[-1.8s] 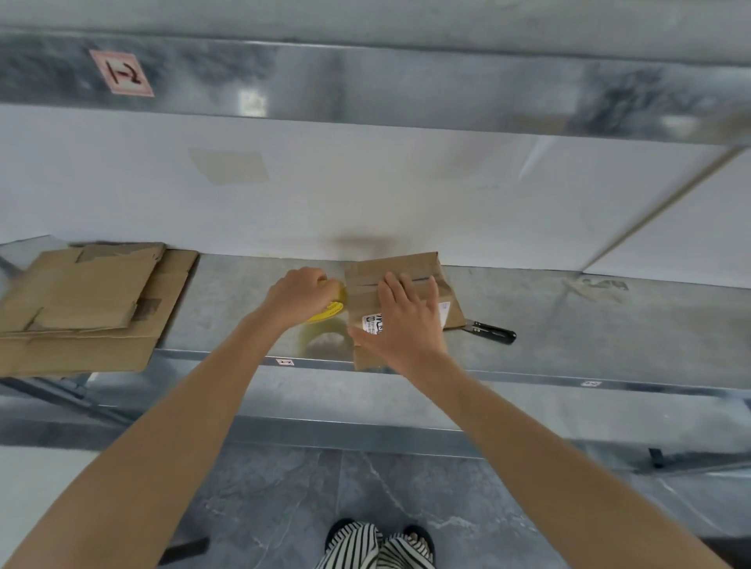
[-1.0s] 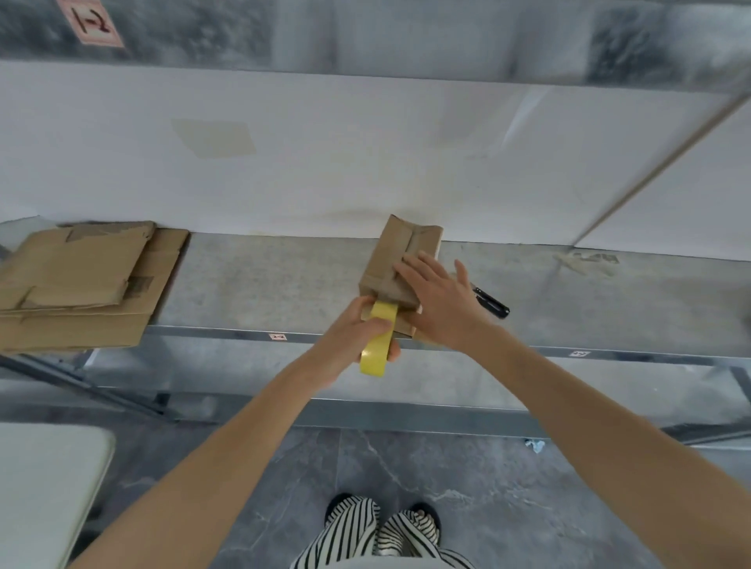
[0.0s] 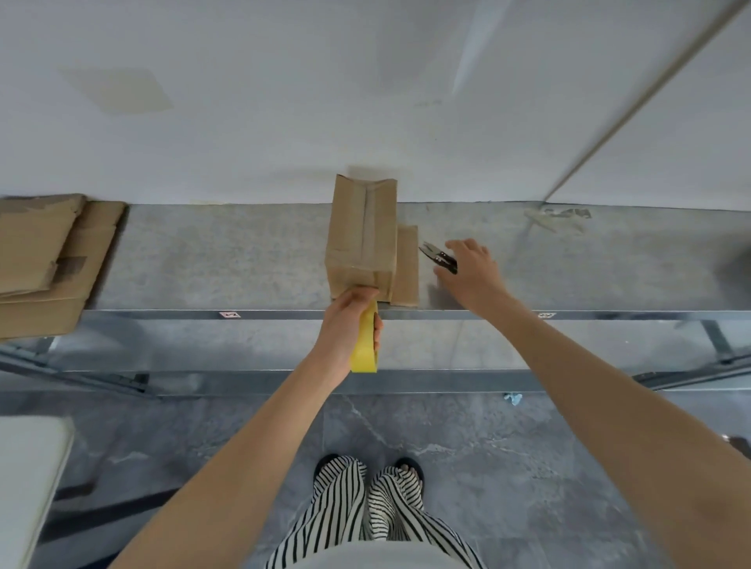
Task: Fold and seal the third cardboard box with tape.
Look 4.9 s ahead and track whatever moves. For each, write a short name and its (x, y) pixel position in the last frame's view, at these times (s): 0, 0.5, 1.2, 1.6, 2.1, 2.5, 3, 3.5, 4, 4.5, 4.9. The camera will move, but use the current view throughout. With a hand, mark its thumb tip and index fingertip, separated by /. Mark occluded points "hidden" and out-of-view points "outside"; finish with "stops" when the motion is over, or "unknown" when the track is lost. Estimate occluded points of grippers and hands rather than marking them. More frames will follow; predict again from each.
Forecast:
small brown cardboard box: (366, 241) (366, 241) (366, 241) (366, 241) (366, 241) (366, 241) (353, 242) (354, 241) (345, 246) stops
yellow tape roll: (365, 339) (365, 339) (366, 343) (366, 342) (365, 341) (365, 340) (365, 342) (343, 363) (320, 357) (310, 332) (317, 291)
black thread snips: (440, 257) (442, 244) (393, 295) (392, 297) (387, 294) (448, 275) (444, 294) stops
left hand: (368, 298)/(382, 294) (369, 296)/(381, 296) (369, 304)/(377, 303) (368, 302)/(378, 300) (368, 303)/(378, 302) (367, 299)/(381, 292) (370, 300)/(380, 305) (353, 322)/(368, 327) (341, 319)/(357, 314) (330, 312)/(336, 283) (325, 296)/(317, 262)
right hand: (437, 265)/(446, 245) (442, 244)/(444, 253) (390, 298)/(388, 304) (394, 297)/(394, 303) (385, 293)/(384, 299) (446, 277)/(446, 281) (359, 274)/(361, 243) (381, 295)/(368, 242) (334, 299)/(330, 296) (326, 284)/(331, 290) (351, 243)/(352, 250)

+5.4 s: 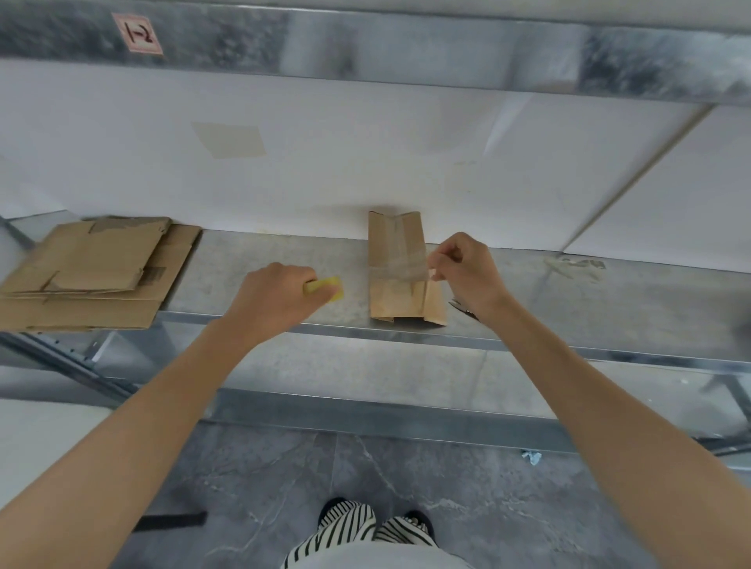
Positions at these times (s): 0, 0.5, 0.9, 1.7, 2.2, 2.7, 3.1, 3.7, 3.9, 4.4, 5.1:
small brown cardboard box: (399, 266) (399, 266) (399, 266) (397, 254) (379, 267) (365, 262) (368, 263) (375, 256) (381, 262) stops
yellow tape roll: (322, 289) (328, 277) (334, 292) (354, 292) (350, 303) (374, 335) (398, 336) (418, 339) (420, 340) (409, 355) (406, 347)
black thread snips: (461, 309) (461, 309) (461, 309) (461, 309) (461, 309) (461, 309) (461, 309) (461, 309) (461, 309) (478, 306) (456, 306)
left hand: (333, 283)/(298, 302) (344, 257)/(309, 276) (348, 274)/(320, 291) (364, 277)/(344, 291) (350, 306)/(362, 298) (389, 311)/(393, 300) (409, 306)/(409, 295) (417, 299)/(421, 309) (421, 301)/(428, 310) (412, 320)/(420, 321) (410, 316)/(417, 312)
right hand: (434, 259)/(434, 259) (460, 271)/(463, 272) (448, 288)/(450, 288) (421, 273)/(415, 258) (355, 280)/(396, 244) (384, 287)/(383, 242) (392, 283)/(388, 231) (392, 268)/(400, 222) (435, 240)/(446, 218) (481, 315)/(487, 318) (451, 310)/(445, 324)

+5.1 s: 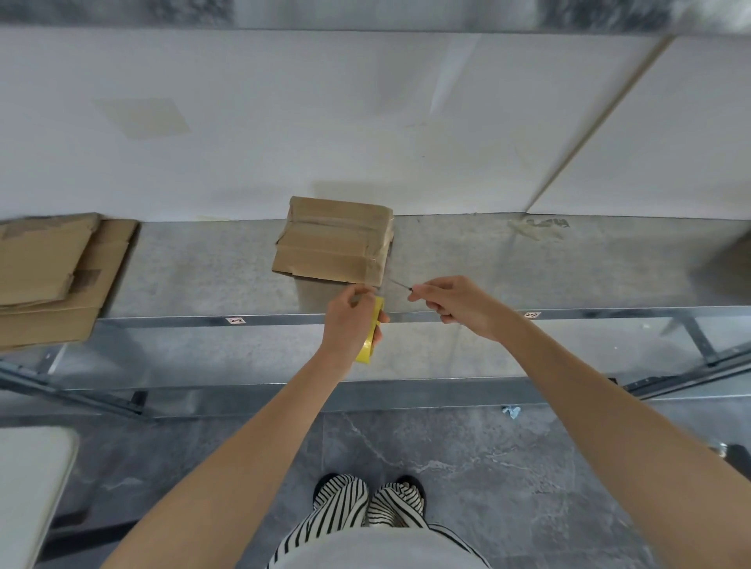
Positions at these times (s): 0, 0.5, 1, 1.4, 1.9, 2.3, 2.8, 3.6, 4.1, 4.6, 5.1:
yellow tape roll: (370, 330) (371, 332) (368, 330) (369, 330) (369, 331) (368, 330) (365, 331) (290, 286) (230, 278) stops
black thread snips: (408, 287) (395, 291) (406, 290) (400, 292) (397, 288) (436, 284) (431, 265) stops
left hand: (371, 297)/(378, 292) (373, 299)/(379, 294) (369, 297)/(379, 294) (369, 296)/(377, 292) (370, 299)/(380, 294) (371, 299)/(379, 295) (378, 304)/(377, 298) (280, 277)/(288, 286) (249, 291)/(257, 265) (310, 275)/(319, 289) (301, 258)/(298, 250)
right hand: (412, 287)/(408, 302) (397, 289)/(395, 304) (410, 289)/(410, 303) (402, 289)/(400, 305) (399, 286)/(399, 300) (429, 287)/(432, 296) (419, 246)/(419, 223) (345, 241)/(354, 216) (338, 244)/(358, 216) (360, 239)/(356, 220) (360, 234)/(356, 220)

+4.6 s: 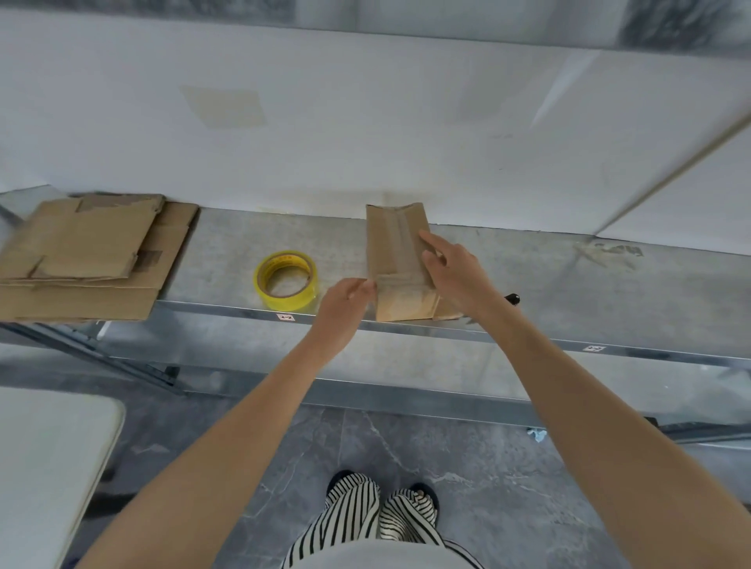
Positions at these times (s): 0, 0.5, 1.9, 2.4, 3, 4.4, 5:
small brown cardboard box: (401, 263) (402, 262) (402, 258) (402, 260) (406, 244) (393, 238) (393, 239)
yellow tape roll: (286, 280) (286, 280) (286, 280) (286, 280) (286, 280) (283, 263) (315, 211)
left hand: (371, 282)/(378, 298) (362, 264)/(359, 255) (405, 296)/(384, 228) (385, 253)/(382, 230) (393, 261)/(365, 187) (293, 276)/(294, 275) (327, 242)/(319, 245)
right hand: (425, 250)/(421, 229) (426, 245)/(420, 229) (409, 302)/(417, 231) (425, 250)/(419, 229) (433, 256)/(440, 184) (393, 242)/(397, 203) (365, 221)/(361, 226)

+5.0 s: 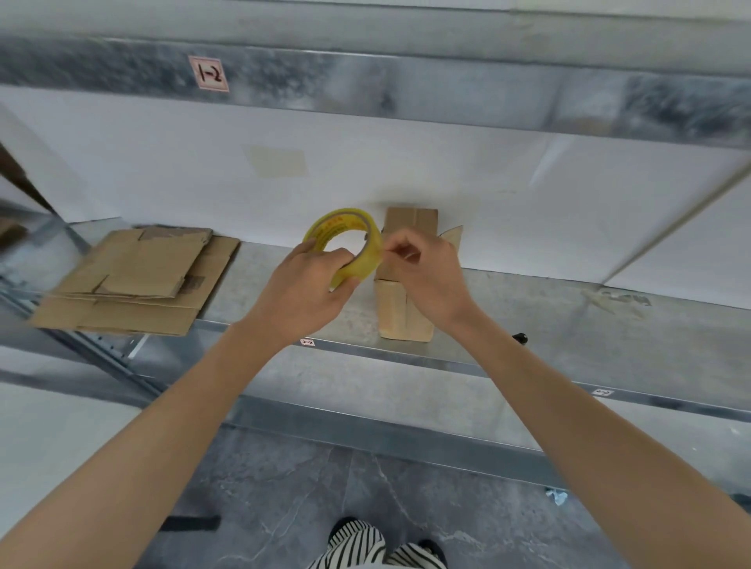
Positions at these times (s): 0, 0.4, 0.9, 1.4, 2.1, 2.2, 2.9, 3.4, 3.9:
small brown cardboard box: (407, 277) (407, 277) (407, 277) (407, 277) (407, 277) (407, 277) (407, 277) (403, 269) (419, 267)
yellow tape roll: (343, 245) (336, 258) (348, 282) (314, 298) (320, 278) (323, 280) (359, 296) (363, 302) (405, 333)
left hand: (350, 272)/(344, 274) (354, 264)/(337, 266) (347, 278)/(321, 294) (333, 282)/(289, 301) (336, 264)/(305, 279) (337, 265)/(311, 281) (368, 287)/(349, 304) (369, 294)/(380, 287) (418, 312)/(419, 295)
right hand: (384, 255)/(380, 259) (391, 266)/(393, 263) (413, 255)/(422, 259) (458, 257)/(466, 266) (487, 272)/(495, 282) (486, 276)/(494, 285) (434, 307)/(443, 305) (417, 263)/(429, 244) (455, 257)/(438, 235)

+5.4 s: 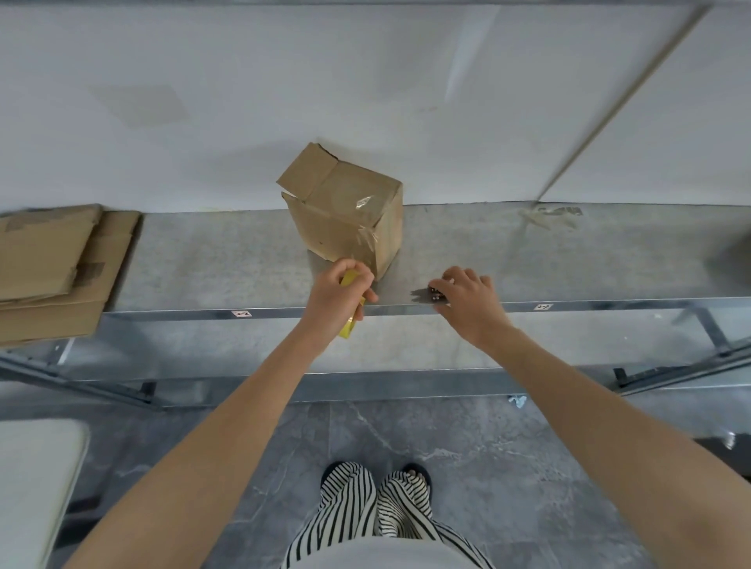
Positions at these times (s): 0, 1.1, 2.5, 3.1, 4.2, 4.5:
small brown cardboard box: (346, 211) (346, 211) (351, 213) (369, 213) (370, 212) (359, 228)
yellow tape roll: (350, 303) (349, 306) (311, 291) (242, 274) (234, 271) (234, 271)
black thread snips: (434, 296) (382, 272) (434, 277) (434, 277) (434, 277) hidden
left hand: (370, 269)/(372, 273) (364, 277)/(371, 273) (320, 281)/(332, 286) (268, 292)/(265, 243) (302, 222)/(308, 237) (307, 242)/(314, 257)
right hand: (436, 299)/(432, 283) (377, 264)/(381, 281) (370, 192)/(357, 169) (391, 188)/(382, 167) (386, 194)/(392, 167) (373, 209)/(380, 185)

